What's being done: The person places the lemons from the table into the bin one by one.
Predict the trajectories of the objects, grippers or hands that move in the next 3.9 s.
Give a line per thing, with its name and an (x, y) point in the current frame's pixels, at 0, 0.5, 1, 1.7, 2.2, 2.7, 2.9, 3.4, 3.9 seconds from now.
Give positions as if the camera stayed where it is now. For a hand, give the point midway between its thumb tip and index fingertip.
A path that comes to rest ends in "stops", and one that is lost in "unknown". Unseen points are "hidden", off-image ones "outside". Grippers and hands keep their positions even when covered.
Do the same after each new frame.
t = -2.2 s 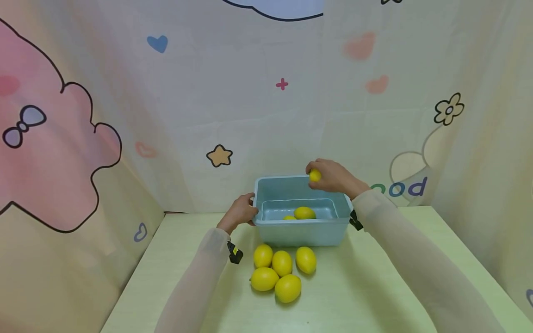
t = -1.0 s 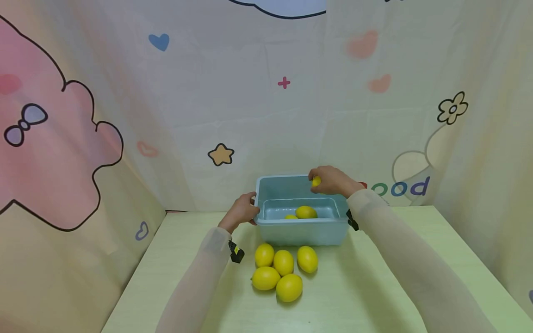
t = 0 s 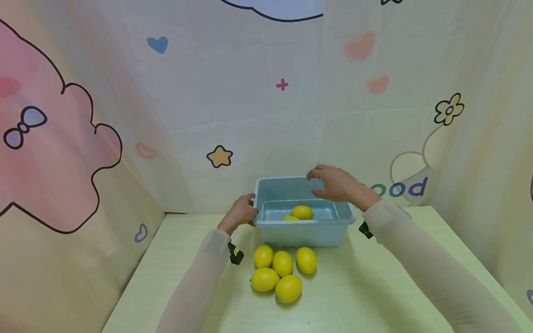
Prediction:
right hand: (310, 185) (307, 195) (305, 211) (303, 229) (302, 241) (301, 248) (301, 248) (298, 249) (297, 252)

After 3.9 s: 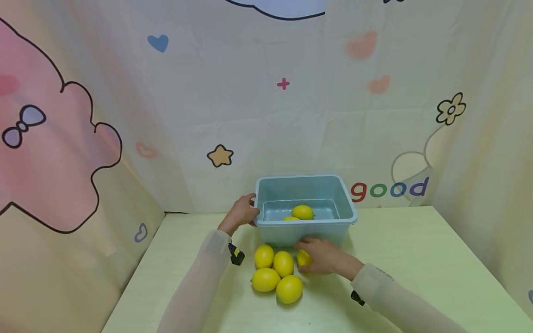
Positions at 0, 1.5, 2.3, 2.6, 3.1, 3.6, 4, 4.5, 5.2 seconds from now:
yellow lemon: (306, 259) (307, 265) (312, 260) (313, 257) (314, 250) (314, 242) (313, 231) (312, 215) (310, 186)
right hand: (298, 252) (302, 264) (306, 257) (306, 254) (305, 248) (305, 240) (304, 230) (302, 215) (301, 187)

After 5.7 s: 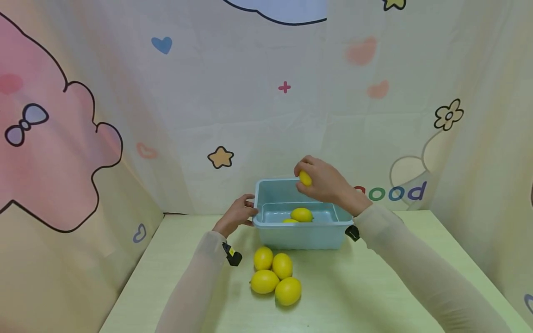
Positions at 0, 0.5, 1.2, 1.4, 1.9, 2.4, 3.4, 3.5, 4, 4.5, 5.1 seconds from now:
right hand: (298, 180) (296, 173) (298, 176) (297, 179) (298, 186) (300, 187) (319, 182) (321, 183) (333, 186) (341, 190) (346, 196)

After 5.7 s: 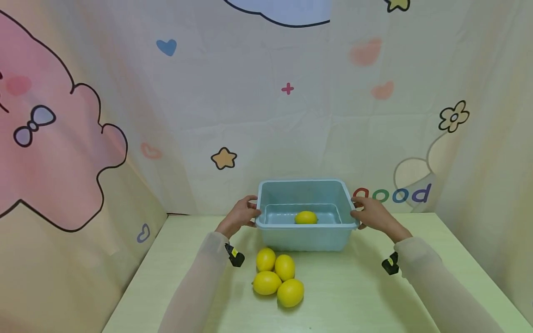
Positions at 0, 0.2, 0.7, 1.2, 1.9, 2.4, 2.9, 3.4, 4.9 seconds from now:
yellow lemon: (266, 282) (266, 282) (266, 282) (266, 282) (266, 282) (266, 282) (266, 282) (266, 282) (265, 298)
left hand: (264, 202) (264, 202) (265, 202) (264, 202) (255, 206) (257, 230) (269, 253) (275, 273) (276, 293)

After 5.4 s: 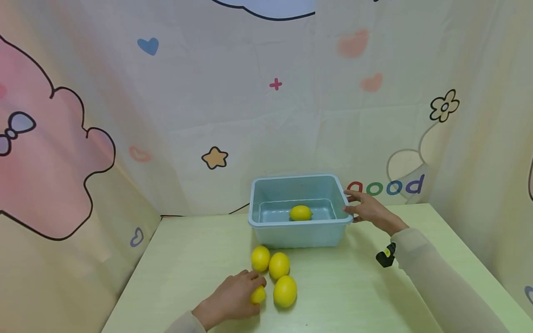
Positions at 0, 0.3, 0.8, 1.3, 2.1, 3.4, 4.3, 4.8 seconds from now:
yellow lemon: (257, 294) (254, 285) (254, 266) (255, 246) (255, 212) (271, 180) (277, 174) (279, 177)
left hand: (265, 289) (264, 279) (264, 260) (265, 242) (264, 211) (279, 181) (285, 178) (287, 180)

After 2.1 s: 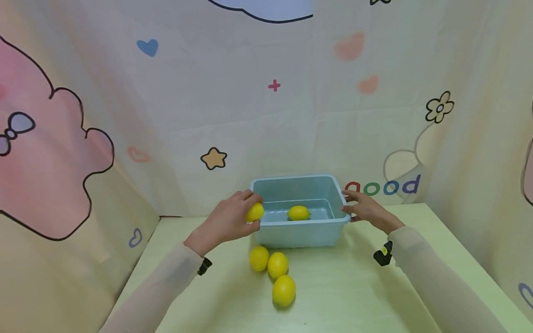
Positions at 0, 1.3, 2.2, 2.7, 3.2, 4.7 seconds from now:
yellow lemon: (254, 212) (270, 180) (276, 174) (277, 177) (278, 178) (274, 213)
left hand: (263, 210) (277, 181) (283, 179) stops

